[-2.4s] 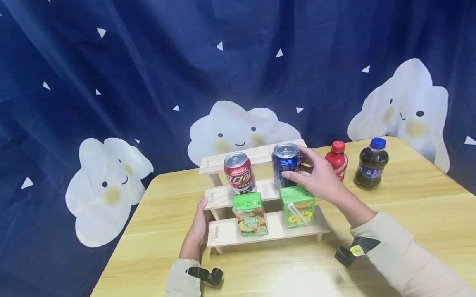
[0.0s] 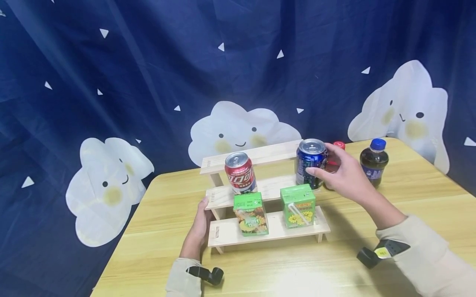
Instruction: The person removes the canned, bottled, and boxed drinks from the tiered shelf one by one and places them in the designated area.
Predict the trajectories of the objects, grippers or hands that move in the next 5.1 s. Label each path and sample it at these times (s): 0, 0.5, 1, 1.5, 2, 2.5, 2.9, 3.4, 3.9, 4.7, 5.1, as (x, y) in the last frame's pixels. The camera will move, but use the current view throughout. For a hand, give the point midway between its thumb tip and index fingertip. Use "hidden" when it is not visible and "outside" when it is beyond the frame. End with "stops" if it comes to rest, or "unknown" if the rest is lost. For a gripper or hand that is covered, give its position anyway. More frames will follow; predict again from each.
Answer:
blue soda can: (311, 163) (316, 162) (325, 161) (336, 164) (354, 174) (370, 179) (378, 179) (386, 183) (386, 186) stops
right hand: (315, 157) (321, 155) (331, 153) (342, 157) (360, 167) (376, 173) (385, 175) (395, 178) (396, 182) stops

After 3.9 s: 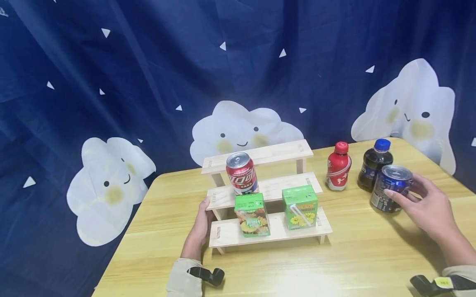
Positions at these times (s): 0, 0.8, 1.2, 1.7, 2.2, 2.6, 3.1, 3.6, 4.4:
right hand: (401, 183) (403, 186) (403, 184) (409, 174) (402, 164) (361, 155) (312, 151) (282, 156) (252, 164)

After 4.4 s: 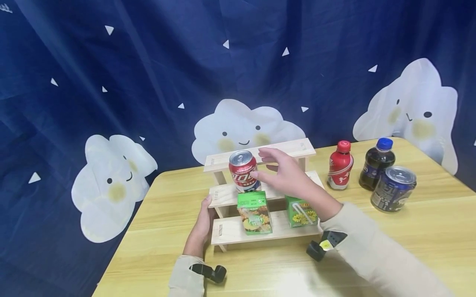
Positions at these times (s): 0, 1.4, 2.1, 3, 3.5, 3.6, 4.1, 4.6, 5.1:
red cola can: (244, 171) (244, 170) (250, 169) (269, 170) (282, 168) (284, 167) (302, 163) (318, 162) (341, 163)
right hand: (255, 162) (242, 165) (246, 164) (267, 162) (280, 161) (283, 160) (303, 156) (321, 152) (343, 152)

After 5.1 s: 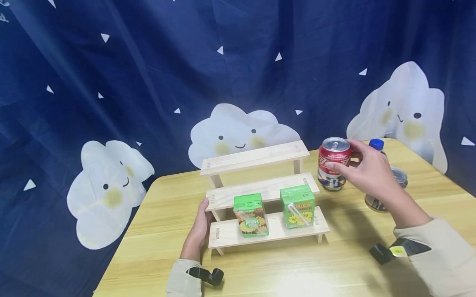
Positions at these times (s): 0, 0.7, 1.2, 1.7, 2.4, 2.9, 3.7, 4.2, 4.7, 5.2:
red cola can: (334, 163) (343, 178) (341, 186) stops
right hand: (336, 153) (349, 170) (346, 179) (346, 182) (348, 176) (341, 178) (306, 192) (302, 194) (304, 194) (307, 195)

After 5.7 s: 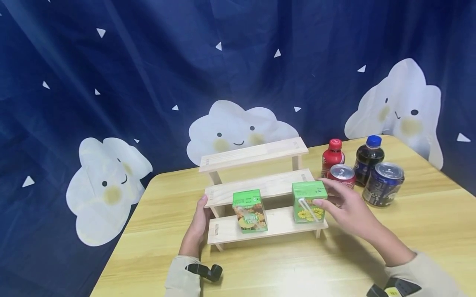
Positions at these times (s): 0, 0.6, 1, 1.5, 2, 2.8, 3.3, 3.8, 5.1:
green drink carton with yellow flowers and straw: (309, 202) (334, 196) (357, 195) (384, 207) (406, 212) stops
right hand: (316, 190) (343, 186) (366, 187) (395, 197) (415, 203) (425, 198) (412, 181) (345, 187) (263, 205)

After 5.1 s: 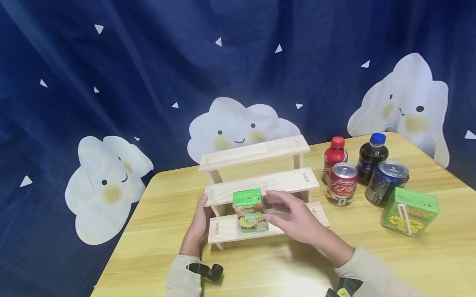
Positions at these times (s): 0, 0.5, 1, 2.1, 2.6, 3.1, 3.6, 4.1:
green drink carton with brown picture: (250, 210) (251, 210) (250, 210) (262, 209) (276, 206) (293, 204) (309, 200) (323, 198)
right hand: (264, 205) (256, 204) (255, 205) (267, 203) (284, 200) (300, 198) (319, 194) (333, 193)

